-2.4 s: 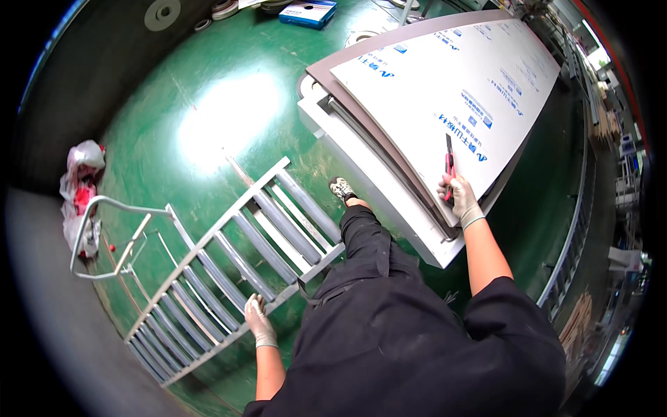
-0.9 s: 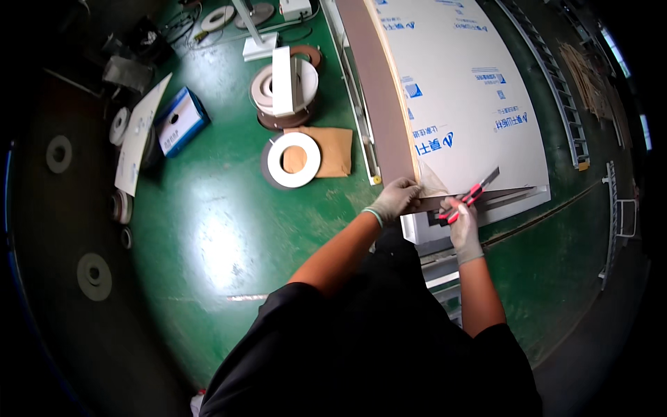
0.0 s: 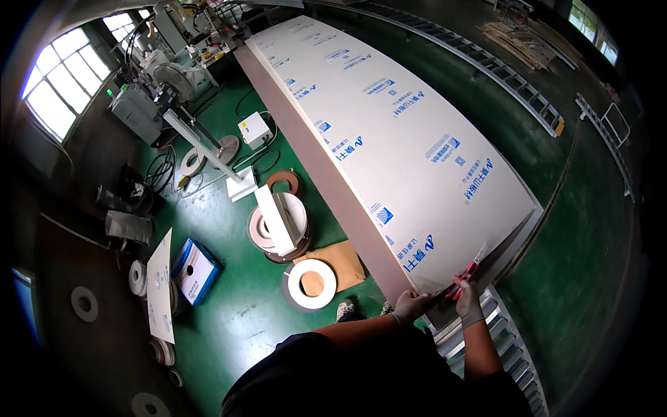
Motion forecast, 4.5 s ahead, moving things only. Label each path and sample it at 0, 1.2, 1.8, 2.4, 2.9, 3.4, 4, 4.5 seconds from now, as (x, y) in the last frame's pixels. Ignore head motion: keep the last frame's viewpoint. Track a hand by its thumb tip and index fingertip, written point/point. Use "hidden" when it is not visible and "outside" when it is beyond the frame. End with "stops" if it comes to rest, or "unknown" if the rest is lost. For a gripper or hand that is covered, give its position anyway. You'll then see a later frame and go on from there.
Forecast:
red utility knife: (467, 273) (435, 358) (428, 361) (381, 341) (381, 332) (386, 328) stops
large white board with blue-printed film: (391, 136) (420, 162) (442, 185) (403, 162) (403, 160) (397, 159) (400, 157) (402, 156)
left hand: (426, 292)/(423, 299) (381, 231)/(391, 238) (385, 278)/(378, 287) (448, 194)/(459, 175) stops
right hand: (455, 279)/(453, 273) (423, 356)/(419, 356) (429, 358)/(422, 352) (389, 343)/(382, 329) (383, 330)/(386, 328) stops

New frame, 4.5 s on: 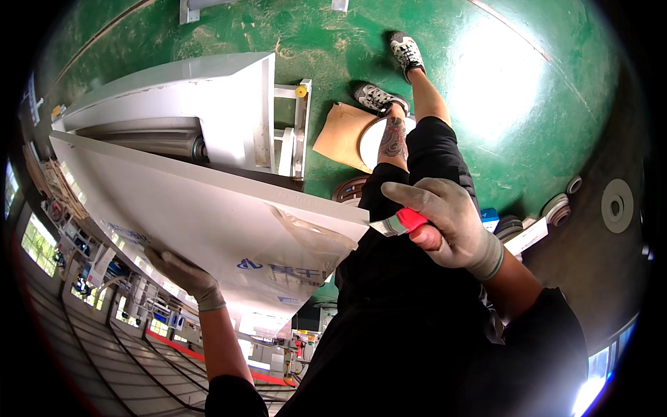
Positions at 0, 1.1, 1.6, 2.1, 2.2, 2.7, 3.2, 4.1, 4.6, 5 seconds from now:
red utility knife: (405, 221) (408, 222) (396, 224) (391, 220) (393, 218) (395, 213) (381, 220) (405, 216) stops
large white board with blue-printed film: (208, 235) (212, 236) (210, 239) (187, 238) (183, 239) (187, 242) (193, 236) stops
left hand: (169, 254)/(147, 247) (167, 255)/(147, 246) (166, 254)/(147, 246) (164, 253)/(144, 242) (162, 252)/(144, 241) (205, 254)/(166, 235) (211, 256)/(169, 237) (214, 255)/(172, 234) (217, 255)/(173, 234) unknown
right hand: (411, 244)/(393, 186) (414, 251)/(394, 188) (396, 248)/(381, 190) (394, 240)/(393, 192) (403, 236)/(396, 200) (402, 235)/(391, 190) (380, 244)/(369, 195) (415, 240)/(401, 206) (413, 224)/(397, 212) (404, 242)/(397, 193)

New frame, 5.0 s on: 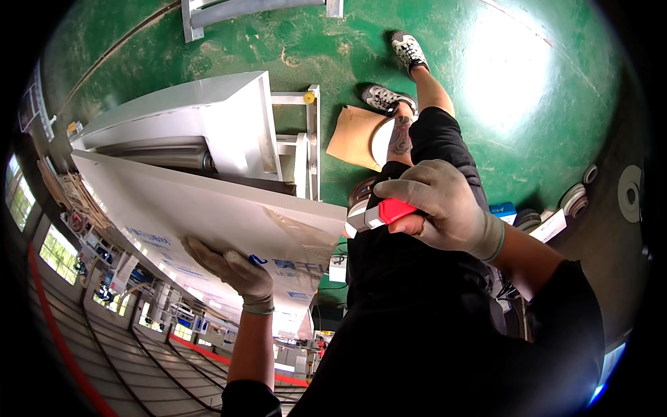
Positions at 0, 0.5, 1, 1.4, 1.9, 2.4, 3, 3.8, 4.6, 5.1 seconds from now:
red utility knife: (388, 212) (379, 210) (380, 203) (373, 196) (380, 197) (408, 182) (417, 171) (367, 156) hidden (586, 110)
right hand: (391, 236)/(384, 190) (379, 230)/(370, 187) (390, 224)/(375, 183) (382, 219)/(359, 176) (391, 222)/(372, 176) (386, 197)/(383, 202) (390, 199)/(390, 205) (370, 177)/(367, 178) unknown

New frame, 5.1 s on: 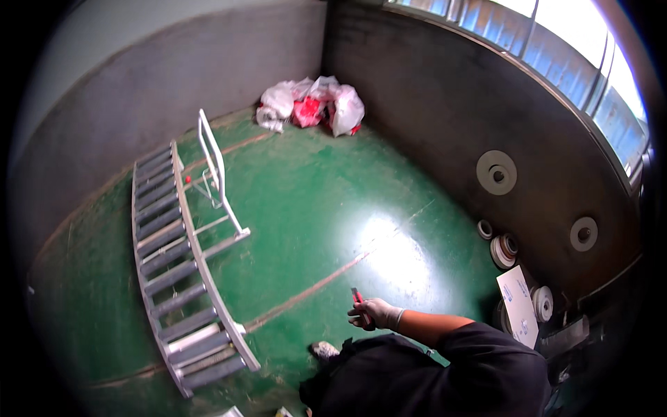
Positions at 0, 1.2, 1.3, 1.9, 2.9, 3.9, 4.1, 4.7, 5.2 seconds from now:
red utility knife: (359, 301) outside outside outside stops
right hand: (355, 304)/(351, 308) outside outside outside stops

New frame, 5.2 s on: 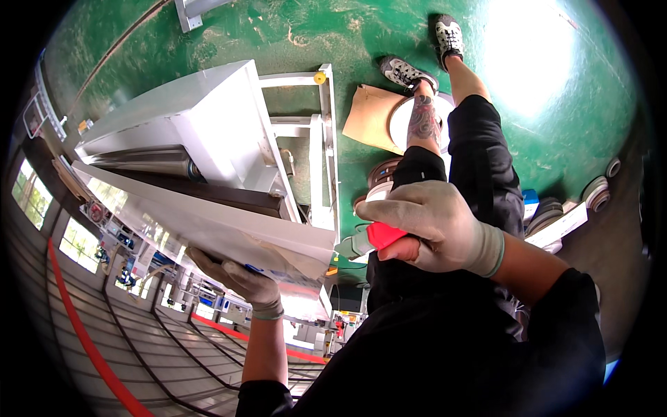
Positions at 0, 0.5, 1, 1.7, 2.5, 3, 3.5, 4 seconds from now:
red utility knife: (378, 237) (376, 230) (364, 215) (370, 206) (375, 194) (383, 203) (385, 202) (368, 193)
left hand: (233, 259)/(196, 255) (234, 266)/(196, 250) (236, 264)/(206, 258) (243, 268)/(203, 251) (239, 264)/(201, 247) (240, 264)/(202, 244) stops
right hand: (382, 260)/(366, 210) (379, 257)/(368, 201) (368, 240)/(343, 186) (383, 216)/(346, 177) (375, 177)/(344, 136) (383, 187)/(350, 152) (386, 200)/(358, 165) (371, 215)/(354, 173)

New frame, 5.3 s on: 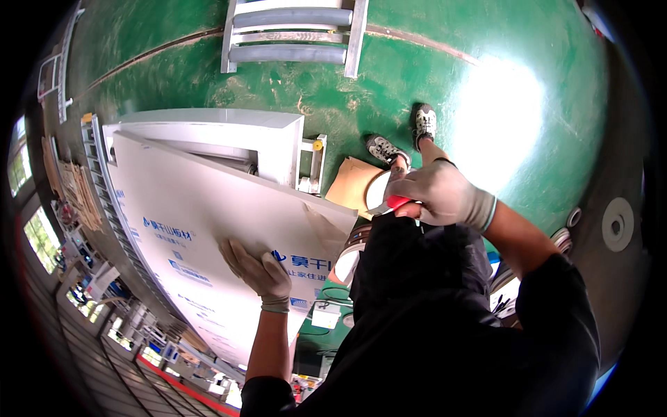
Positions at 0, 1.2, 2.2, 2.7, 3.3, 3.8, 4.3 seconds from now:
red utility knife: (394, 202) (393, 196) (356, 157) (386, 219) (379, 215) (373, 212) (374, 207)
large white board with blue-printed film: (219, 245) (217, 253) (202, 247) (225, 240) stops
left hand: (267, 255)/(232, 239) (216, 198)/(190, 199) (216, 206)/(189, 202) (201, 206)/(179, 204) (193, 210)/(175, 205) (196, 211)/(176, 207) (205, 211)/(179, 208)
right hand: (401, 216)/(398, 196) (351, 186)/(376, 201) (328, 140)/(339, 166) (391, 230)/(375, 208) (385, 228)/(369, 208) (377, 226)/(366, 206) (377, 225)/(372, 198)

